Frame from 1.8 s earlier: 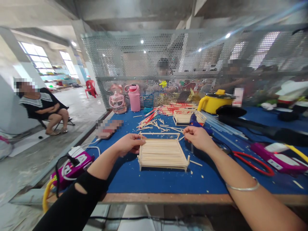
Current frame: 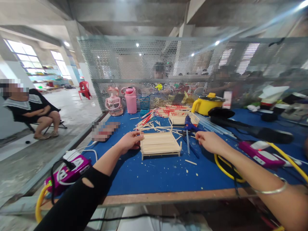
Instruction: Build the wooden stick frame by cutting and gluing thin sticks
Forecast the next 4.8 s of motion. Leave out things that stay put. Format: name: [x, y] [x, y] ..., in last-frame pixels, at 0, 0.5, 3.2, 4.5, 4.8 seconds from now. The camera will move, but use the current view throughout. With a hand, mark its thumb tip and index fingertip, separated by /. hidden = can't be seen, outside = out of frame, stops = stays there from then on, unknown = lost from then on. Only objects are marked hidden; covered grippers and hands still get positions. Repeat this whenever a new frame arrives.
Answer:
left hand: [146, 136]/[145, 135] [147, 138]/[146, 136] [146, 136]/[144, 132] [129, 120]/[129, 117] [142, 131]/[140, 131]
right hand: [200, 140]/[198, 143] [180, 122]/[173, 119] [195, 131]/[189, 126] [183, 132]/[173, 123] [183, 132]/[174, 123]

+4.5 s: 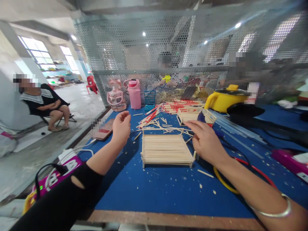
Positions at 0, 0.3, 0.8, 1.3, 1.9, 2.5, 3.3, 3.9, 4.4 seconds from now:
left hand: [131, 118]/[131, 114] [144, 132]/[143, 131] [148, 136]/[147, 136] [147, 121]/[147, 119] [179, 130]/[181, 130] [180, 131]/[182, 133] [143, 132]/[143, 130] stops
right hand: [196, 135]/[183, 123] [196, 135]/[185, 123] [193, 135]/[182, 128] [186, 132]/[182, 132] [184, 133]/[180, 133] [184, 133]/[180, 134] [188, 131]/[184, 129] stops

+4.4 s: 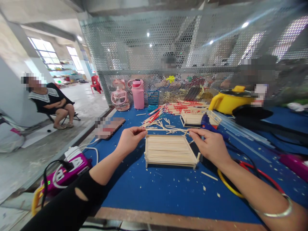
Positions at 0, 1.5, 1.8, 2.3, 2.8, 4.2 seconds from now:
wooden stick frame: [170, 150] hidden [147, 158] [151, 156] [147, 165] [138, 168]
thin wooden stick: hidden hidden hidden [197, 114] [146, 161] [139, 163]
right hand: [192, 132]/[187, 130] [200, 131]/[198, 131] [183, 130]/[185, 126] [194, 121]/[192, 120] [142, 167]/[151, 167] [133, 167]/[142, 170]

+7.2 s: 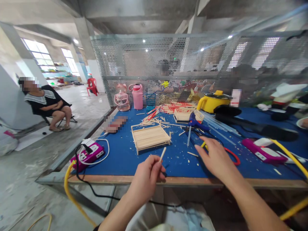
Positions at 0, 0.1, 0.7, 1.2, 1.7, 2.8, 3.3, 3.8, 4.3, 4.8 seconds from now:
red and yellow scissors: [212, 146] [207, 145] [217, 148] [244, 137] [189, 167] [185, 164] [186, 164] [186, 164] [181, 161] [184, 162]
thin wooden stick: [162, 157] [160, 153] [159, 148] [158, 156] [165, 151] [165, 161] [168, 163] hidden hidden hidden
left hand: [161, 161]/[164, 166] [160, 157]/[163, 161] [162, 148]/[165, 151] [162, 150]/[162, 149] [167, 150]/[170, 150] [169, 159]/[173, 167] [173, 162]/[176, 175] [169, 160]/[173, 171] [166, 157]/[171, 166] [171, 159]/[173, 172]
right hand: [196, 148]/[196, 141] [202, 148]/[204, 141] [220, 156]/[216, 145] [225, 140]/[236, 124] [176, 175]/[175, 157] [171, 177]/[178, 159] [175, 181]/[181, 165] [176, 172]/[184, 168] [173, 169]/[179, 161] [174, 175]/[178, 160]

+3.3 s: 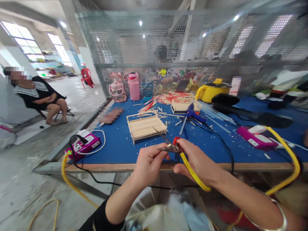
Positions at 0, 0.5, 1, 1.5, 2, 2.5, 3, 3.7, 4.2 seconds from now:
red and yellow scissors: [179, 150] [180, 151] [176, 148] [177, 149] [178, 149] [177, 149] [212, 147] [214, 144] [207, 141]
thin wooden stick: [162, 151] hidden hidden hidden hidden [172, 150] [164, 147] [166, 150] [167, 151]
left hand: [167, 149]/[170, 161] [164, 147]/[167, 158] [161, 145]/[166, 153] [166, 146]/[168, 158] [168, 147]/[171, 155] [171, 149]/[168, 164] [165, 147]/[170, 150] [167, 151]/[172, 152] [167, 151]/[172, 153]
right hand: [169, 167]/[175, 152] [170, 159]/[179, 155] [168, 156]/[174, 148] [169, 161]/[173, 148] [167, 163]/[173, 151] [169, 151]/[178, 156] [207, 149]/[215, 152] [208, 148]/[221, 152] [205, 141]/[212, 144]

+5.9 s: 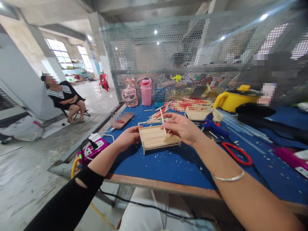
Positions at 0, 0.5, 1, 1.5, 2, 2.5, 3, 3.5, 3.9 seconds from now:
wooden stick frame: [158, 137] [160, 138] [144, 134] [156, 114] [169, 132] [169, 135] [169, 137] [164, 140] [164, 141]
thin wooden stick: [163, 121] [188, 110] [187, 131] [155, 139] [182, 111] [205, 102] [163, 120] [156, 134] [158, 136]
left hand: [143, 136]/[145, 128] [145, 134]/[148, 128] [130, 133]/[133, 126] [140, 113]/[144, 107] [151, 127]/[153, 122] [157, 134]/[157, 128] [154, 136]/[152, 128] [150, 130]/[150, 125] [150, 129]/[152, 126]
right hand: [163, 125]/[164, 117] [187, 113]/[189, 106] [184, 134]/[183, 128] [153, 137]/[155, 139] [179, 118]/[179, 118] [199, 107]/[199, 108] [162, 123]/[166, 125] [155, 136]/[156, 133] [155, 136]/[157, 132]

